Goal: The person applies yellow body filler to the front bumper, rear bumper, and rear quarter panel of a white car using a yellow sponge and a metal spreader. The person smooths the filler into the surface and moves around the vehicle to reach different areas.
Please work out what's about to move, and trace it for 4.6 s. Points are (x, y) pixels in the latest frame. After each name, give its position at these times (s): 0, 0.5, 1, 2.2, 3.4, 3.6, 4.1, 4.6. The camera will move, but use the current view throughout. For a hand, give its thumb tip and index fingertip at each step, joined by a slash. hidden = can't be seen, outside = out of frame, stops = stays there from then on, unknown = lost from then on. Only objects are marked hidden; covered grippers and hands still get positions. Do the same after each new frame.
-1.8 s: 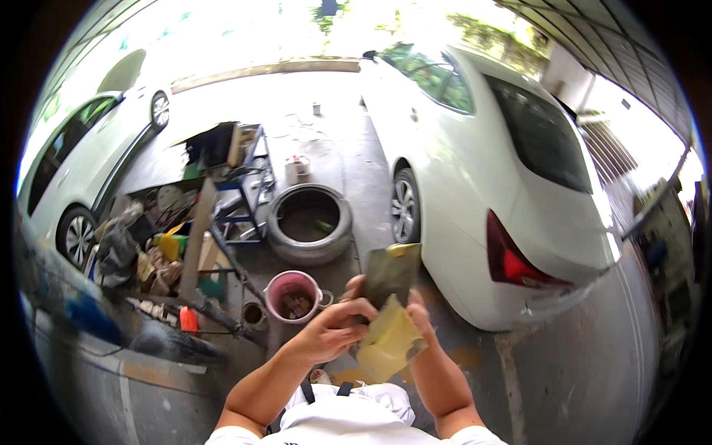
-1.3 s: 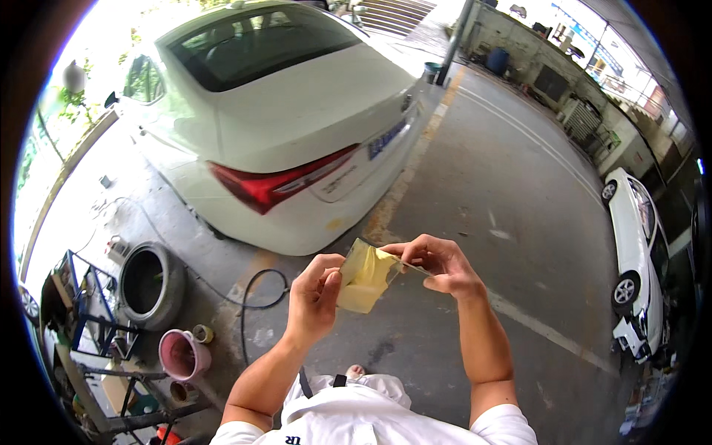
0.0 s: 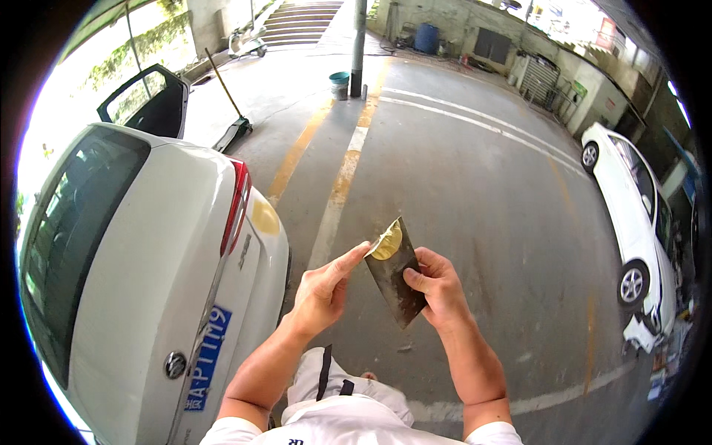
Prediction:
yellow filler-coated plate: (375, 245) (343, 112) (306, 79) (199, 91) (186, 155) (193, 163) (195, 168) (199, 170)
dark metal spreader: (397, 274) (361, 95) (316, 65) (209, 81) (180, 159) (178, 173) stops
left hand: (340, 276)/(364, 244) (331, 115)/(333, 109) (297, 84)/(297, 80) (199, 92)/(193, 93) (188, 150)/(183, 153) (194, 161)/(189, 164) (196, 166)/(192, 170) (200, 168)/(196, 172)
right hand: (403, 269)/(400, 260) (368, 98)/(362, 92) (318, 69)/(313, 66) (215, 81)/(209, 79) (184, 155)/(177, 162) (184, 171)/(177, 172) stops

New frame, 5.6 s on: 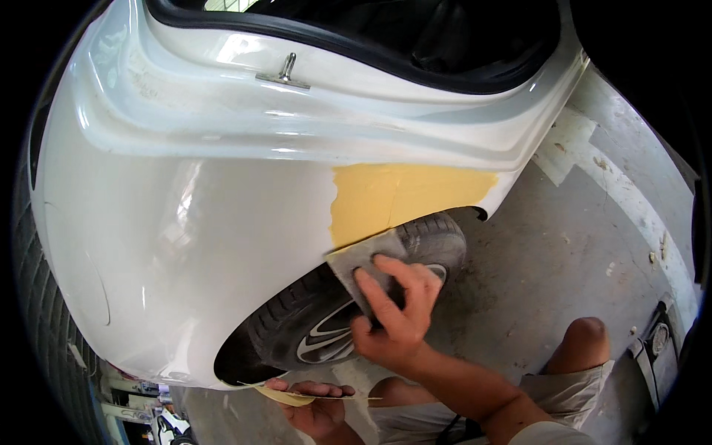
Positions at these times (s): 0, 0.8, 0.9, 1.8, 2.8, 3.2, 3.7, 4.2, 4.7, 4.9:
yellow filler-coated plate: (303, 396) (380, 346) (401, 328) (347, 320) (284, 356) (286, 352) (288, 347) (311, 344) (357, 352) (396, 345)
dark metal spreader: (370, 270) (404, 250) (433, 254) (436, 325) (372, 212) (394, 210) (389, 255) (402, 247) (451, 222) (442, 232)
left hand: (297, 401)/(270, 376) (350, 348)/(356, 321) (368, 332)/(373, 308) (315, 362)/(301, 341) (276, 386)/(240, 354) (276, 379)/(244, 352) (277, 374)/(249, 345) (297, 369)/(274, 343) (338, 365)/(326, 338) (368, 352)/(368, 323)
right hand: (379, 308)/(366, 270) (410, 286)/(402, 253) (444, 296)/(431, 260) (457, 339)/(424, 319) (365, 264)/(362, 211) (392, 260)/(388, 209) (392, 290)/(385, 250) (409, 280)/(406, 240) (443, 254)/(451, 218) (435, 262)/(440, 226)

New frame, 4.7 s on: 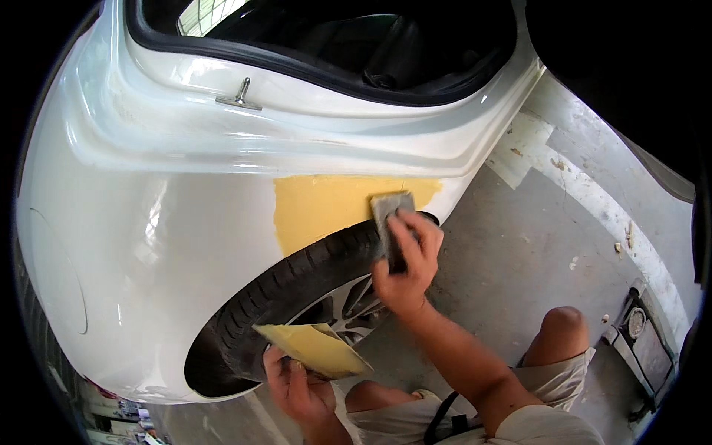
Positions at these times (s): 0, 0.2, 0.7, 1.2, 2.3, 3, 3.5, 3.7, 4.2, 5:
yellow filler-coated plate: (314, 349) (351, 342) (389, 289) (417, 262) (311, 321) (319, 314) (360, 317) (377, 315) (445, 269) (407, 343)
dark metal spreader: (394, 225) (387, 235) (418, 241) (474, 227) (395, 200) (399, 233) (415, 216) (412, 227) (498, 231) (491, 225)
left hand: (297, 362)/(285, 337) (325, 349)/(324, 322) (363, 297)/(368, 279) (390, 273)/(394, 253) (293, 342)/(282, 325) (305, 336)/(293, 318) (339, 323)/(335, 299) (353, 320)/(356, 296) (416, 278)/(419, 263) (391, 373)/(374, 345)
right hand: (389, 256)/(393, 221) (383, 263)/(384, 230) (436, 271)/(427, 234) (494, 262)/(466, 227) (391, 236)/(397, 194) (402, 256)/(402, 224) (416, 245)/(420, 212) (413, 250)/(415, 219) (519, 255)/(485, 237) (495, 247)/(466, 230)

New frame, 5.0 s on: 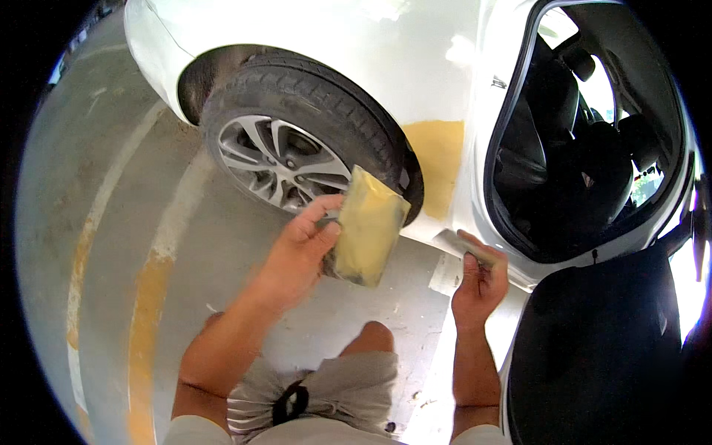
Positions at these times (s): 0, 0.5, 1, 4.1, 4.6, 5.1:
yellow filler-coated plate: (369, 227) (334, 204) (339, 145) (418, 273) (395, 250) (356, 216)
dark metal spreader: (467, 247) (377, 203) (439, 246) (473, 272) (415, 273) (449, 237)
left hand: (338, 225)/(351, 203) (315, 207)/(335, 175) (309, 174)/(309, 139) (395, 260)/(406, 253) (373, 239)/(383, 229) (341, 214)/(345, 196)
right hand: (456, 255)/(457, 235) (380, 235)/(366, 204) (446, 251)/(449, 233) (473, 279)/(488, 260) (430, 277)/(429, 266) (444, 254)/(449, 244)

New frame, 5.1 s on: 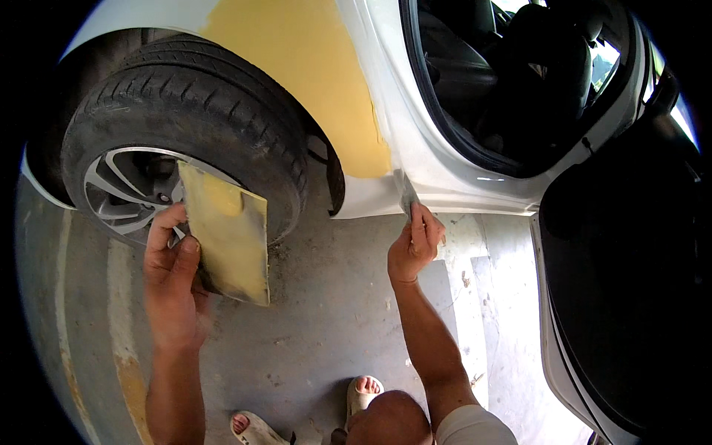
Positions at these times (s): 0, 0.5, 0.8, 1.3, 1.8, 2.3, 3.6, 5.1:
yellow filler-coated plate: (227, 234) (217, 230) (208, 226) (180, 215) (163, 210) (196, 198) (311, 294) (253, 282)
dark metal spreader: (408, 197) (401, 191) (400, 180) (398, 159) (389, 101) outside (395, 277) (344, 174)
left hand: (197, 242)/(196, 210) (185, 239)/(186, 205) (175, 235)/(174, 201) (148, 228)/(148, 193) (127, 226)/(128, 186) (162, 216)/(162, 176) (286, 281)/(289, 260) (242, 273)/(242, 245)
right hand: (412, 222)/(413, 206) (405, 216)/(404, 197) (404, 204)/(402, 184) (405, 186)/(402, 163) (401, 140)/(394, 109) (433, 33)/outside (391, 277)/(383, 235) (362, 189)/(372, 186)

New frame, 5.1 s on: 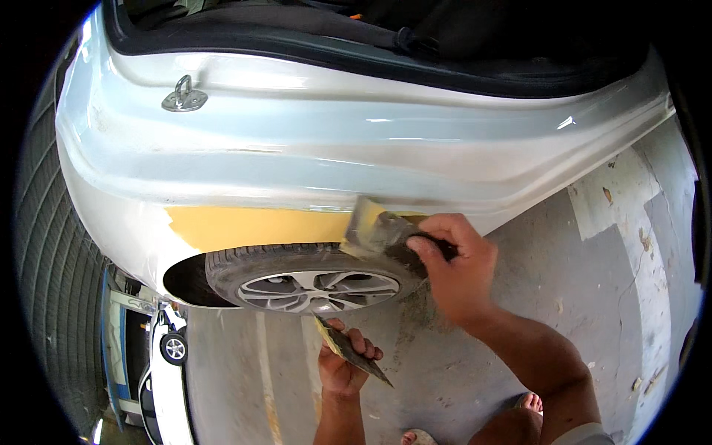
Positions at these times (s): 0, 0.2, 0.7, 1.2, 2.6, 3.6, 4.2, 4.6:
yellow filler-coated plate: (352, 349) (360, 347) (433, 331) (381, 333) outside hidden hidden hidden
dark metal spreader: (387, 237) (442, 242) (481, 327) (494, 227) outside hidden hidden hidden
left hand: (341, 345)/(336, 324) (353, 344)/(347, 322) (421, 329)/(420, 316) (364, 333)/(364, 318) outside/(288, 430) unknown
right hand: (417, 239)/(427, 230) (466, 244)/(475, 236) (486, 320)/(481, 298) (513, 255)/(498, 233) unknown

